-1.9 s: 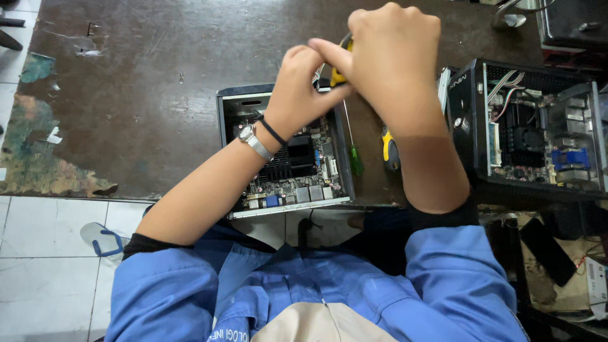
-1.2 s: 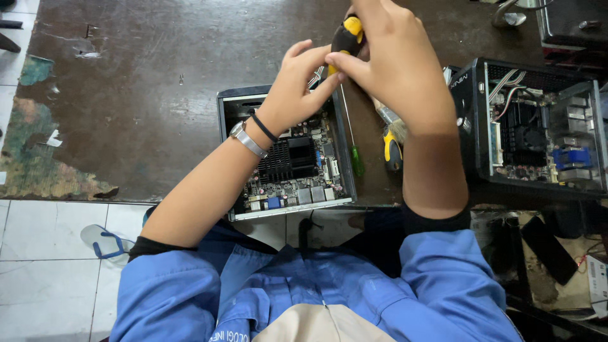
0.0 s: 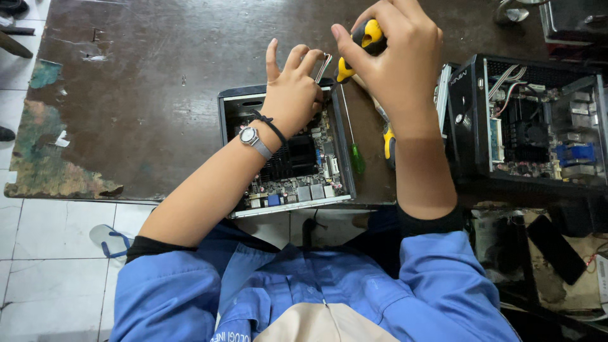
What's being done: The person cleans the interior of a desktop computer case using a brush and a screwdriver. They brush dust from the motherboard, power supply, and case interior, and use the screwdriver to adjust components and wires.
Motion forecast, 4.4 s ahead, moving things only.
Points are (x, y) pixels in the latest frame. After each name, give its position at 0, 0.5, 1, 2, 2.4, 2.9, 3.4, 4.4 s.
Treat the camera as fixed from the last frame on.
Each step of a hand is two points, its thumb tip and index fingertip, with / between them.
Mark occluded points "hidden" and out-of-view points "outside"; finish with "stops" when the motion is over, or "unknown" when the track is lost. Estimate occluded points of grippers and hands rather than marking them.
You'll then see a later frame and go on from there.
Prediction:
yellow and black screwdriver: (355, 57) (377, 66) (431, 50) (431, 63) (414, 68) (404, 69) (394, 70) (405, 66)
left hand: (314, 101)/(320, 99) (326, 114)/(319, 94) (319, 104)/(324, 102) (322, 96)/(325, 90) (318, 94)/(328, 85) (318, 97)/(323, 89) (318, 100)/(325, 91) (323, 104)/(322, 105)
right hand: (337, 27)/(363, 38) (375, 26)/(389, 41) (472, 5)/(470, 24) (482, 35)/(467, 45) (451, 33)/(442, 45) (436, 32)/(430, 46) (419, 26)/(420, 42) (438, 17)/(433, 15)

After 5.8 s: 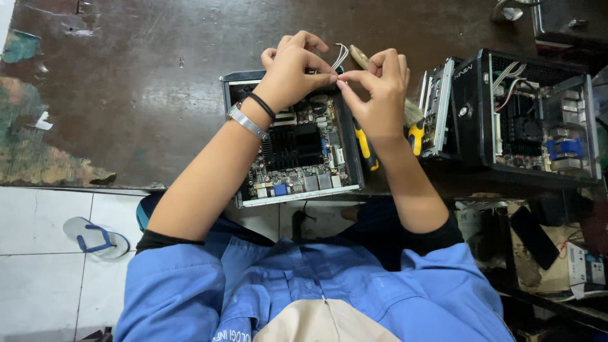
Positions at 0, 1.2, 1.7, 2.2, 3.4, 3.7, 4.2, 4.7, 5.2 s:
wooden-handled paintbrush: (407, 106) (407, 106) (407, 106) (387, 93) (329, 139) (335, 143) (346, 138) (367, 125) (291, 122)
small silver screw: (338, 78) (222, 80) stops
left hand: (336, 80)/(336, 79) (237, 185)/(234, 134) (241, 185)/(239, 138) (247, 184)/(243, 139) (242, 177)/(239, 138) stops
right hand: (338, 79)/(340, 77) (340, 92)/(337, 94) (338, 100)/(337, 104) (337, 111)/(338, 104) (321, 140)/(331, 140) (323, 141)/(329, 141) (336, 133)/(342, 133) (349, 123)/(360, 126) (279, 122)/(292, 116)

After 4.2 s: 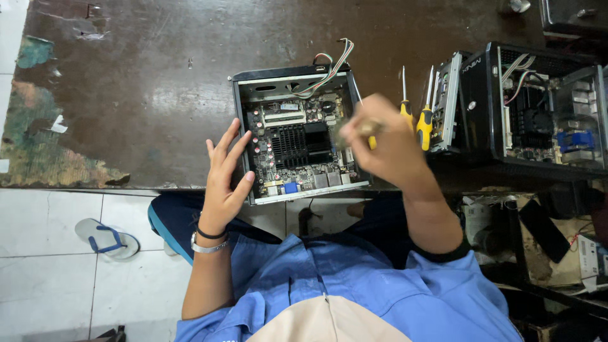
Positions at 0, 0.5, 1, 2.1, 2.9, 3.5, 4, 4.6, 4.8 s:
wooden-handled paintbrush: (359, 131) (379, 119) (307, 118) (289, 87) (303, 83) (301, 95) (346, 137) (310, 105) (310, 105)
right hand: (347, 128)/(353, 128) (360, 117)/(372, 120) (291, 118)/(304, 111) (269, 93)/(297, 91) (295, 72)/(320, 85) (295, 91)/(307, 93) (331, 127)/(343, 131) (315, 119)/(315, 113) (313, 117)/(323, 121)

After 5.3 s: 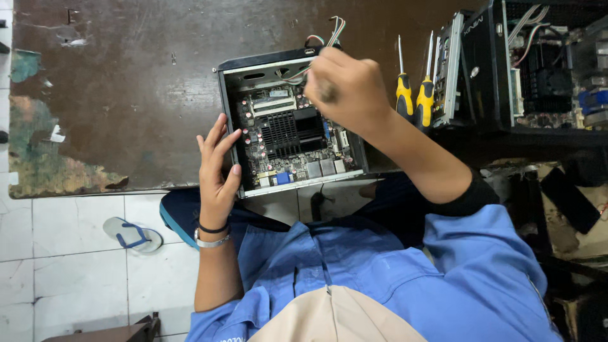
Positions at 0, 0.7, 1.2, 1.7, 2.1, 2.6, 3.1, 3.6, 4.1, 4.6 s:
open black mini computer case: (292, 123) (295, 121) (296, 116) (295, 101) (293, 95) (274, 72) (274, 72) (275, 74) (273, 76) (273, 79)
wooden-handled paintbrush: (325, 91) (424, 173) (410, 200) (387, 178) (375, 168) (348, 171) (298, 189) (332, 169) (311, 181) (286, 198)
left hand: (240, 165)/(240, 132) (322, 189)/(307, 183) (320, 149)/(300, 156) (330, 124)/(312, 132) (330, 116)/(316, 124) (312, 112)/(303, 116) (247, 142)/(249, 136) (249, 145)/(251, 140) (240, 148)/(251, 140) (227, 150)/(242, 126)
right hand: (314, 78)/(321, 84) (411, 196)/(428, 191) (411, 217)/(412, 203) (390, 182)/(388, 182) (375, 175)/(376, 169) (342, 181)/(348, 171) (296, 199)/(294, 195) (328, 170)/(329, 164) (305, 184)/(305, 181) (284, 202)/(279, 202)

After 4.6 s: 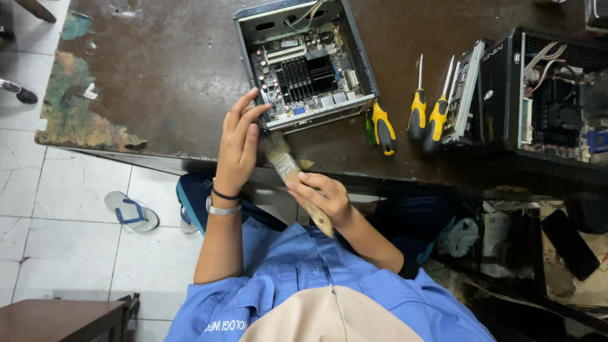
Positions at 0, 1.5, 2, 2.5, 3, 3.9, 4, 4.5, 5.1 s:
open black mini computer case: (306, 66) (305, 60) (269, 62) (253, 111) (264, 109) (272, 116) stops
wooden-handled paintbrush: (296, 182) (414, 148) (417, 148) (423, 156) (367, 149) (393, 154) (382, 173) (400, 174) (425, 177)
left hand: (252, 124)/(270, 105) (398, 80)/(373, 76) (286, 87)/(275, 117) (195, 126)/(207, 159) (217, 135)/(225, 163) (224, 148)/(228, 169) (223, 148)/(229, 170) (220, 150)/(225, 172) (207, 142)/(212, 168)
right hand: (294, 187)/(289, 185) (406, 153)/(405, 150) (411, 153)/(421, 153) (447, 174)/(428, 157) (367, 150)/(373, 162) (397, 151)/(392, 159) (384, 168)/(376, 175) (409, 160)/(397, 174) (429, 153)/(418, 172)

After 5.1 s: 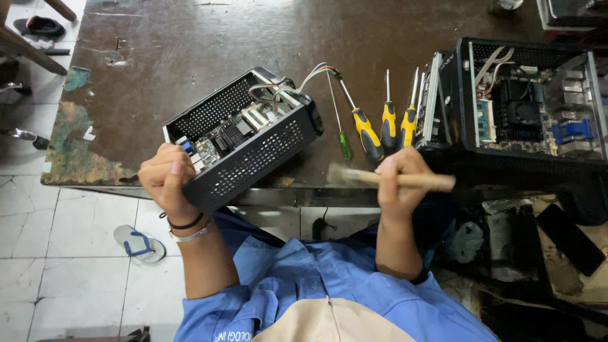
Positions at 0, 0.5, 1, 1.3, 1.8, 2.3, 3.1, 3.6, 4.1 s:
open black mini computer case: (242, 138) (235, 146) (243, 141) (228, 141) (215, 141) (230, 147) (232, 154) (237, 157) (245, 159)
wooden-handled paintbrush: (389, 179) (315, 168) (312, 185) (318, 203) (401, 183) (302, 214) (359, 158) (406, 142) (376, 140)
left hand: (179, 166)/(190, 189) (161, 179)/(172, 194) (180, 151)/(172, 151) (269, 199)/(265, 169) (220, 221)/(174, 187) (232, 228)/(207, 196) (225, 235)/(208, 201) (228, 230)/(222, 205) (251, 213)/(242, 215)
right hand: (389, 156)/(383, 174) (290, 183)/(309, 127) (301, 189)/(307, 153) (283, 198)/(282, 170) (444, 194)/(402, 159) (302, 236)/(307, 219) (374, 151)/(366, 157) (418, 130)/(406, 136) (391, 140)/(390, 125)

